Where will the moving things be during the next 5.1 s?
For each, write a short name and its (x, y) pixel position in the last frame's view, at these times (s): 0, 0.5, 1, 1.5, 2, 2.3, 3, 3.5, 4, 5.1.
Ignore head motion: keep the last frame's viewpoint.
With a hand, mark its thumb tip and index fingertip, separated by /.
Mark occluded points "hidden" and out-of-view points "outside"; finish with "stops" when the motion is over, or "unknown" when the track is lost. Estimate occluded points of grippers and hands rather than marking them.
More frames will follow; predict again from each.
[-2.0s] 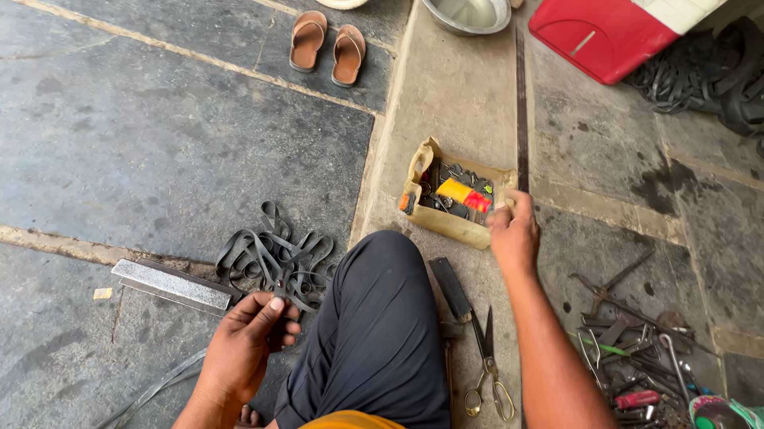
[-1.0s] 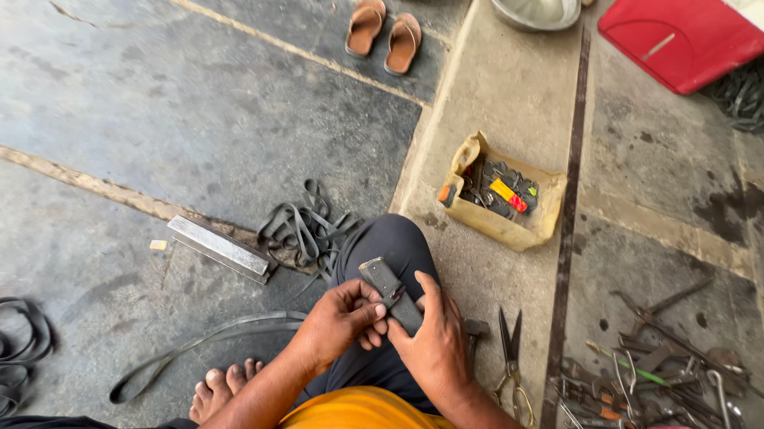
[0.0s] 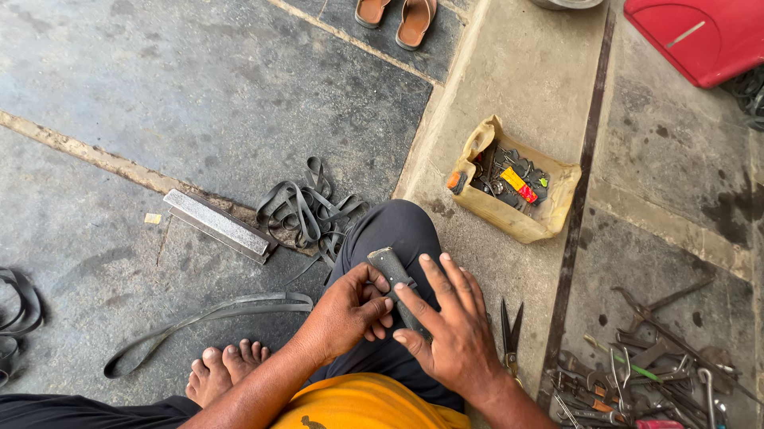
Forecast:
long black rubber strip: (396, 292) (397, 294) (395, 295) (395, 294) (397, 294) (401, 291) (395, 293) (399, 291) (400, 296) (234, 209)
flat dark hand file: (398, 287) (399, 287) (399, 287) (399, 284) (401, 285) (402, 288) (401, 285) (401, 287) (405, 293) (460, 312)
left hand: (390, 300)/(386, 292) (389, 300)/(386, 290) (389, 301)/(386, 290) (391, 301)/(387, 291) (394, 301)/(390, 291) (392, 302)/(389, 293) (392, 302)/(388, 292) (393, 300)/(389, 292) (391, 304)/(388, 293) (239, 233)/(238, 225)
right hand: (397, 337)/(403, 289) (402, 333)/(411, 281) (402, 333)/(409, 281) (398, 340)/(403, 286) (405, 339)/(406, 289) (405, 346)/(403, 294) (396, 345)/(400, 290) (395, 348)/(400, 293) (406, 323)/(427, 284) (271, 299)/(249, 268)

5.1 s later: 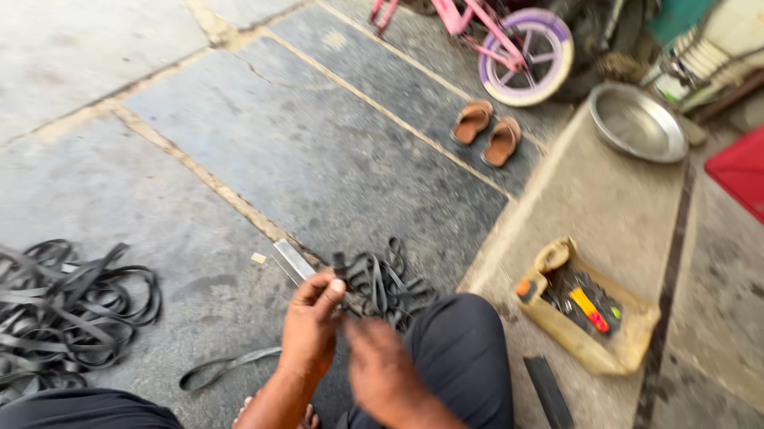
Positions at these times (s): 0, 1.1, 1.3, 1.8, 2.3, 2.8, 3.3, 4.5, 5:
long black rubber strip: (339, 267) (315, 261) (296, 256) (333, 273) (321, 267) (317, 262) (315, 264) (345, 277) (361, 297)
left hand: (339, 286)/(338, 280) (315, 282)/(313, 272) (300, 272)/(298, 265) (329, 287)/(327, 283) (324, 283)/(323, 281) (317, 278)/(313, 271) (314, 283)/(311, 275) (334, 289)/(337, 287) (347, 307)/(349, 302)
right hand: (353, 347)/(344, 315) (304, 378)/(310, 312) (301, 382)/(298, 324) (324, 366)/(322, 332) (317, 385)/(312, 332) (313, 381)/(318, 317) (312, 379)/(315, 312) (367, 314)/(362, 310) (363, 310)/(349, 293)

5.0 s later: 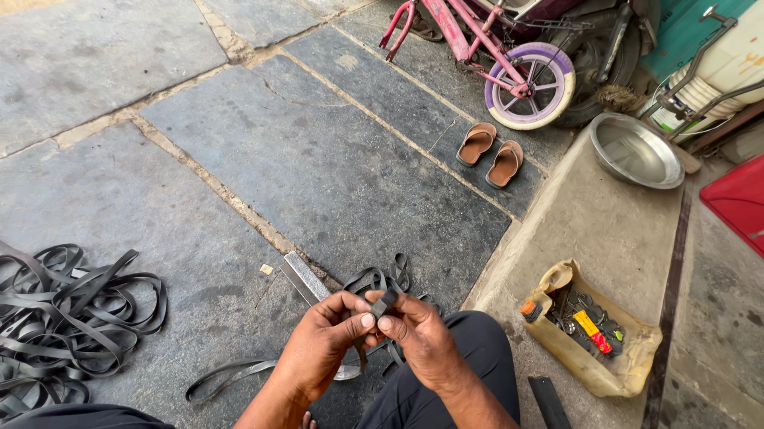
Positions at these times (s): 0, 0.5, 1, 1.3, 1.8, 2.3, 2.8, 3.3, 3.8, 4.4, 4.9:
long black rubber strip: (381, 306) (386, 320) (391, 337) (380, 341) (374, 327) (372, 326) (371, 326) (370, 326) (379, 319) (327, 308) (326, 307)
left hand: (368, 315)/(369, 310) (373, 323)/(370, 318) (383, 340)/(377, 335) (357, 315)/(357, 309) (360, 325)/(366, 314) (360, 327)/(367, 317) (360, 329)/(369, 318) (359, 334)/(368, 321) (355, 322)/(354, 328) (322, 307)/(320, 307) (325, 308)/(315, 316)
right hand: (383, 319)/(369, 302) (390, 330)/(383, 312) (390, 344)/(393, 333) (404, 325)/(405, 318) (383, 325)/(387, 320) (380, 326)/(384, 321) (378, 327)/(382, 322) (378, 328)/(383, 325) (412, 337)/(407, 318) (481, 330)/(485, 314) outside

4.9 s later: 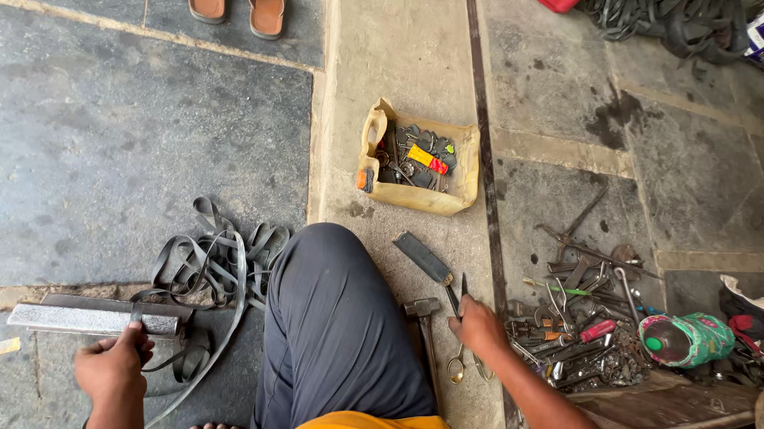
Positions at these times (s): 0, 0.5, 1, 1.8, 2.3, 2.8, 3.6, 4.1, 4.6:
long black rubber strip: (136, 316) (140, 317) (146, 319) (114, 328) (134, 327) (123, 320) (126, 323) (121, 326) (119, 332)
brass-handled scissors: (466, 319) (465, 327) (479, 304) (119, 319) (349, 192) (484, 289) hidden hidden hidden
metal hammer: (426, 331) (426, 331) (426, 331) (426, 331) (426, 331) (426, 331) (339, 252) (65, 351) (73, 358)
left hand: (134, 319)/(128, 334) (142, 316)/(142, 330) (142, 331)/(146, 331) (107, 342)/(112, 342) (124, 340)/(123, 342) (115, 332)/(116, 334) (119, 339)/(117, 340) (109, 341)/(106, 341) (110, 341)/(103, 340)
right hand: (451, 320)/(465, 312) (458, 321)/(478, 294) (467, 304)/(478, 301) (138, 337)/(136, 321) (349, 209)/(355, 196) (451, 313)/(459, 307) (395, 236)/(387, 219) (124, 346)/(125, 318) (137, 345)/(137, 320)

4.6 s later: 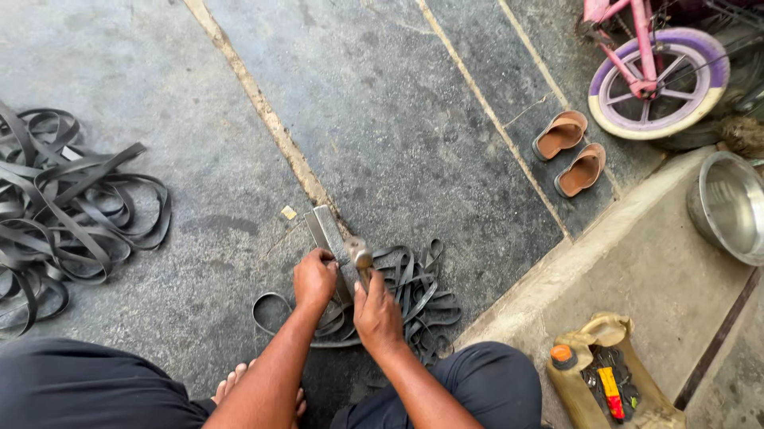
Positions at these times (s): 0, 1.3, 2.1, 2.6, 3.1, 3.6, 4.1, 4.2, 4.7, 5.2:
long black rubber strip: (341, 261) (342, 264) (340, 261) (338, 261) (338, 265) (338, 263) (337, 265) (336, 264) (368, 287) (452, 328)
metal hammer: (364, 272) (370, 274) (365, 274) (363, 275) (365, 275) (364, 274) (362, 279) (367, 276) (586, 412) hidden
left hand: (335, 261)/(330, 255) (332, 267)/(329, 254) (334, 266)/(328, 255) (335, 268)/(329, 257) (335, 270)/(329, 256) (334, 271)/(330, 255) (334, 270)/(329, 256) (335, 269)/(330, 257) (376, 281)/(368, 284) (466, 318)/(460, 321)
right hand: (359, 287)/(372, 272) (365, 290)/(376, 281) (364, 292)/(375, 281) (364, 292)/(376, 277) (370, 295)/(377, 278) (371, 294)/(379, 281) (371, 299)/(377, 288) (370, 295)/(378, 289) (557, 420)/(557, 428) unknown

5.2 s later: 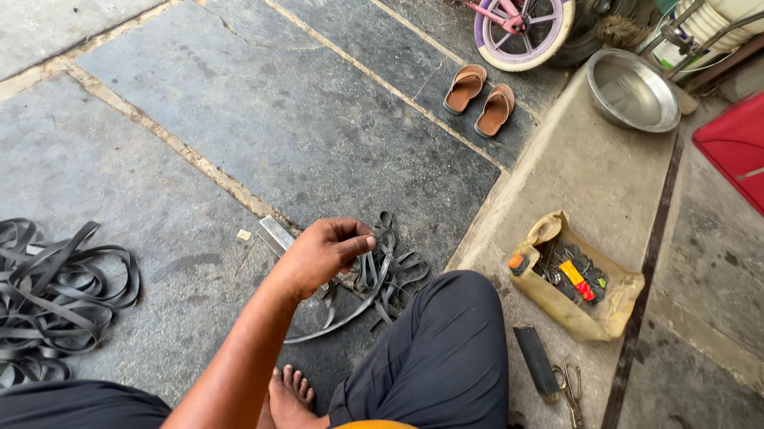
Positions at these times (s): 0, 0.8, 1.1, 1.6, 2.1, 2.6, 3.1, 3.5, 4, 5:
long black rubber strip: (368, 256) (286, 280) (334, 292) (385, 221) (353, 296) (349, 307) (378, 275) (358, 285) (341, 304) (338, 300)
left hand: (374, 243)/(375, 249) (192, 224)/(200, 219) (257, 246)/(259, 241) (337, 311)/(338, 293) (345, 332)/(366, 289) (336, 333)/(346, 283) (360, 348)/(377, 312) (352, 330)/(363, 296) (341, 315)/(341, 287) (334, 306)/(329, 302)

